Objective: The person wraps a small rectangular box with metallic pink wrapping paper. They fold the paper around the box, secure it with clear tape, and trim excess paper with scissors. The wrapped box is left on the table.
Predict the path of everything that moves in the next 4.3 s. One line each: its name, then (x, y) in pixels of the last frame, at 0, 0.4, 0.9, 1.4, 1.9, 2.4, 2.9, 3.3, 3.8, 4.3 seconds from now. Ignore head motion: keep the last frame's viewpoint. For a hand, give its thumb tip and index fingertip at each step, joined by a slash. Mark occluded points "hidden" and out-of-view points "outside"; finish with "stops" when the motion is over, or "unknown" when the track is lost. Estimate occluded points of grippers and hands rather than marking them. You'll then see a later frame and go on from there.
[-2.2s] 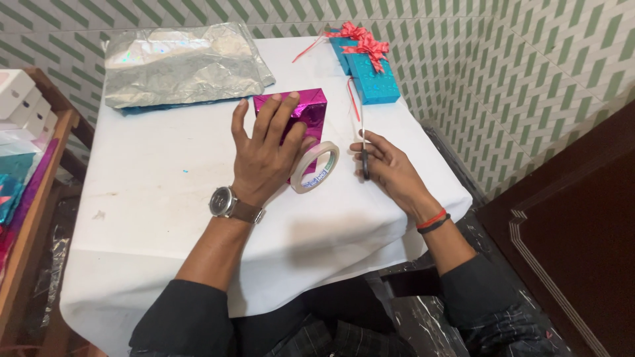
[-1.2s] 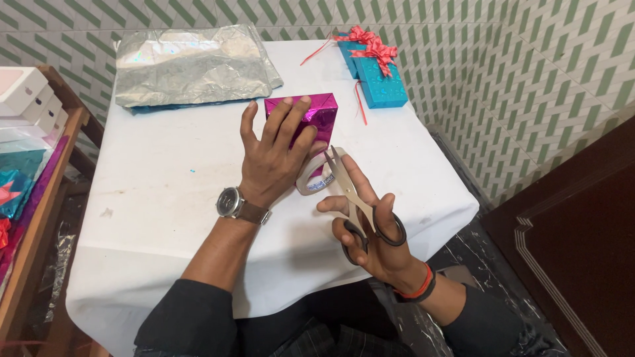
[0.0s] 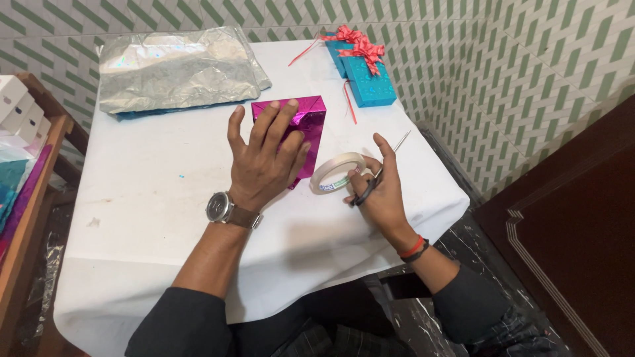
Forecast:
box wrapped in metallic pink paper: (295, 132) (294, 133) (293, 133) (292, 132) (291, 133) (290, 134) (294, 144) (290, 134) (287, 141) (287, 143)
black-handled scissors: (378, 174) (427, 143) (406, 159) (400, 154) (402, 159) (406, 169) stops
roll of clear tape: (337, 173) (394, 130) (390, 145) (392, 153) stops
left hand: (306, 139)/(295, 139) (306, 140)/(294, 136) (306, 140)/(294, 136) (316, 155)/(293, 135) (308, 148)/(291, 134) (310, 149)/(291, 133) (295, 144)/(288, 135) (297, 140)/(296, 127) (295, 132)/(306, 87) (284, 126)/(305, 75)
right hand: (354, 173)/(377, 136) (396, 146)/(425, 109) (381, 168)/(404, 123) (404, 177)/(393, 140) (329, 176)/(320, 146) (319, 159)/(317, 151) (339, 96)/(306, 81) (336, 80)/(310, 62) (336, 73)/(312, 55) (334, 76)/(307, 58)

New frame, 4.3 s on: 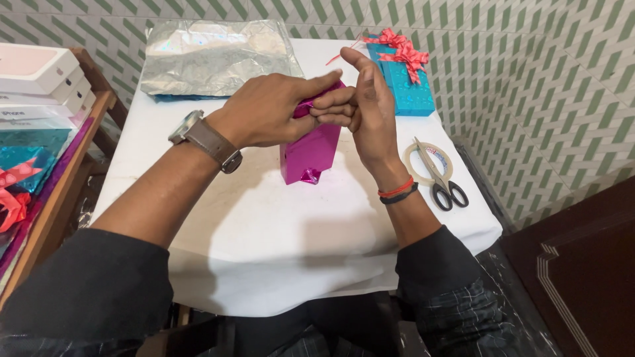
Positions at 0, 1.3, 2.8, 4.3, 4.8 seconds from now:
box wrapped in metallic pink paper: (312, 139) (306, 141) (307, 135) (307, 122) (304, 105)
left hand: (310, 120)/(339, 70) (318, 119)/(338, 84) (318, 125)/(339, 75) (307, 162)/(302, 129) (283, 129)/(275, 110)
right hand: (370, 73)/(344, 52) (329, 98)/(332, 89) (331, 126)/(315, 107) (328, 122)/(325, 132) (318, 132)/(326, 134)

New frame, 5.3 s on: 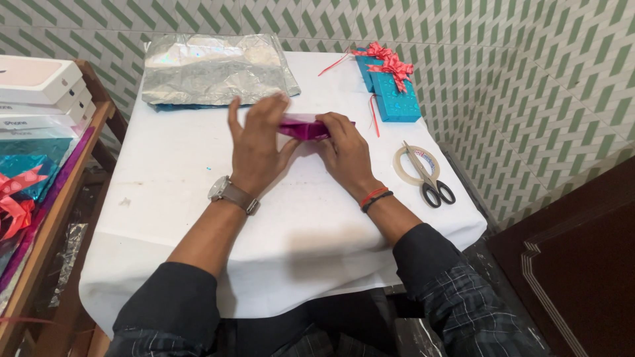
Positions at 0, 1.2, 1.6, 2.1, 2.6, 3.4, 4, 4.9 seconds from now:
box wrapped in metallic pink paper: (303, 127) (286, 127) (289, 127) (289, 126) (282, 125) (280, 129) stops
left hand: (299, 143)/(286, 101) (281, 140)/(288, 124) (279, 136)/(278, 118) (279, 135)/(278, 117) (278, 139)/(282, 122) (277, 138)/(284, 124) (284, 142)/(288, 130) (280, 140)/(283, 126)
right hand: (322, 139)/(320, 117) (312, 140)/(320, 118) (317, 149)/(315, 138) (300, 161)/(309, 136) (295, 168)/(312, 141) (327, 134)/(328, 127) (332, 134)/(330, 128) (301, 162)/(315, 150)

